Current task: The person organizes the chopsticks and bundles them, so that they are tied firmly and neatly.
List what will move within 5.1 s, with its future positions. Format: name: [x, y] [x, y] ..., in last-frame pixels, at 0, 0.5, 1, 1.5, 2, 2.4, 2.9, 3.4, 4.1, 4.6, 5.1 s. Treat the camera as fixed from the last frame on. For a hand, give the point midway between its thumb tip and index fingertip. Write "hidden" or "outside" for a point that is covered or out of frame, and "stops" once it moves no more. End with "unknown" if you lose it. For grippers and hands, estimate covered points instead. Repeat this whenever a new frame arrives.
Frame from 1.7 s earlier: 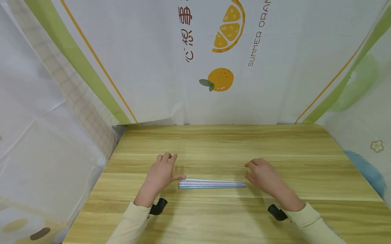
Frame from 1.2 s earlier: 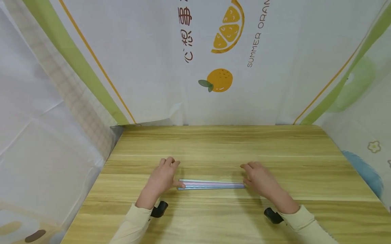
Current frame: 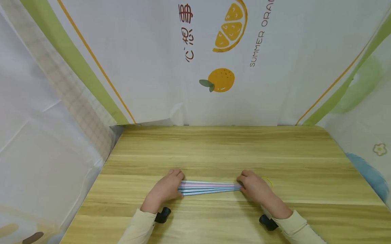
left hand: [180, 188] [181, 190] [181, 190] [181, 193] [180, 193] [180, 193] [181, 193] [179, 196] [182, 194] [183, 193] [184, 189]
right hand: [237, 185] [238, 187] [238, 188] [239, 188] [238, 189] [239, 189] [239, 189] [238, 190] [236, 191] stops

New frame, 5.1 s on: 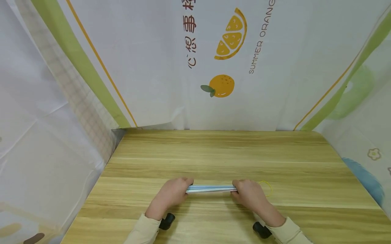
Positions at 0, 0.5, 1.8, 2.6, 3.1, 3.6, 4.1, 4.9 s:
bundle of pastel chopsticks: [210, 188] [211, 189] [211, 187] [211, 184] [211, 183] [211, 183] [212, 183] [216, 182]
right hand: [233, 192] [233, 192] [232, 191] [227, 175] [232, 169] [231, 169] [231, 172] [237, 165]

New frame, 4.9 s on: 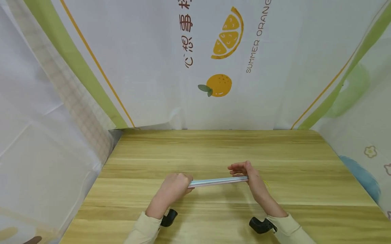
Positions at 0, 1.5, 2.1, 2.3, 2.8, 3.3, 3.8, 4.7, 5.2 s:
right hand: [235, 165] [234, 166] [232, 164] [231, 166] [231, 168] [232, 165] [231, 167] [240, 165] [260, 184]

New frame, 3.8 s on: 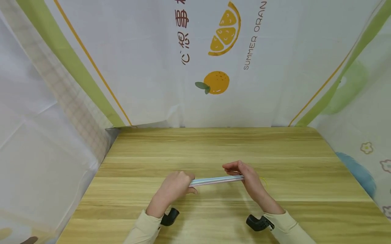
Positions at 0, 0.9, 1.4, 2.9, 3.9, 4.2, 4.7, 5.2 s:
yellow rubber band: [264, 184] hidden hidden [253, 178] [237, 180] [235, 178] [234, 176] [237, 180]
left hand: [190, 190] [187, 185] stops
right hand: [229, 165] [237, 163] [258, 181] [253, 180] [238, 177] [236, 179] [233, 183] [235, 185]

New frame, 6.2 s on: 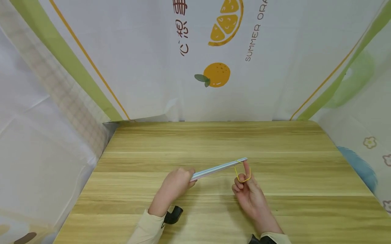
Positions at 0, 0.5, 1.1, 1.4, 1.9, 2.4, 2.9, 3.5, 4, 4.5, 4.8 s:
bundle of pastel chopsticks: [214, 169] [212, 172] [208, 175] [209, 175] [210, 172] [212, 173] [211, 173] [212, 174] [210, 169] [212, 170] [212, 172]
yellow rubber band: [242, 174] [243, 173] [241, 175] [237, 173] [234, 169] [235, 169] [239, 174] [237, 175] [239, 172] [242, 170] [242, 170]
right hand: [244, 168] [244, 168] [236, 170] [238, 171] [233, 176] [227, 176] [237, 180] [233, 179] [239, 170] [245, 166] [245, 168]

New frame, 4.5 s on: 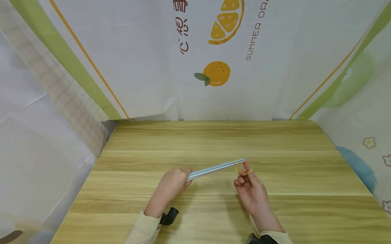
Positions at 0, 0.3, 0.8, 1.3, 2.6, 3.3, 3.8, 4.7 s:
bundle of pastel chopsticks: [211, 169] [211, 172] [208, 174] [207, 175] [213, 176] stops
yellow rubber band: [241, 169] [242, 170] [238, 171] [237, 174] [235, 174] [234, 174] [234, 174] [231, 176]
right hand: [245, 166] [244, 168] [237, 167] [235, 170] [231, 173] [237, 174] [231, 174] [228, 176]

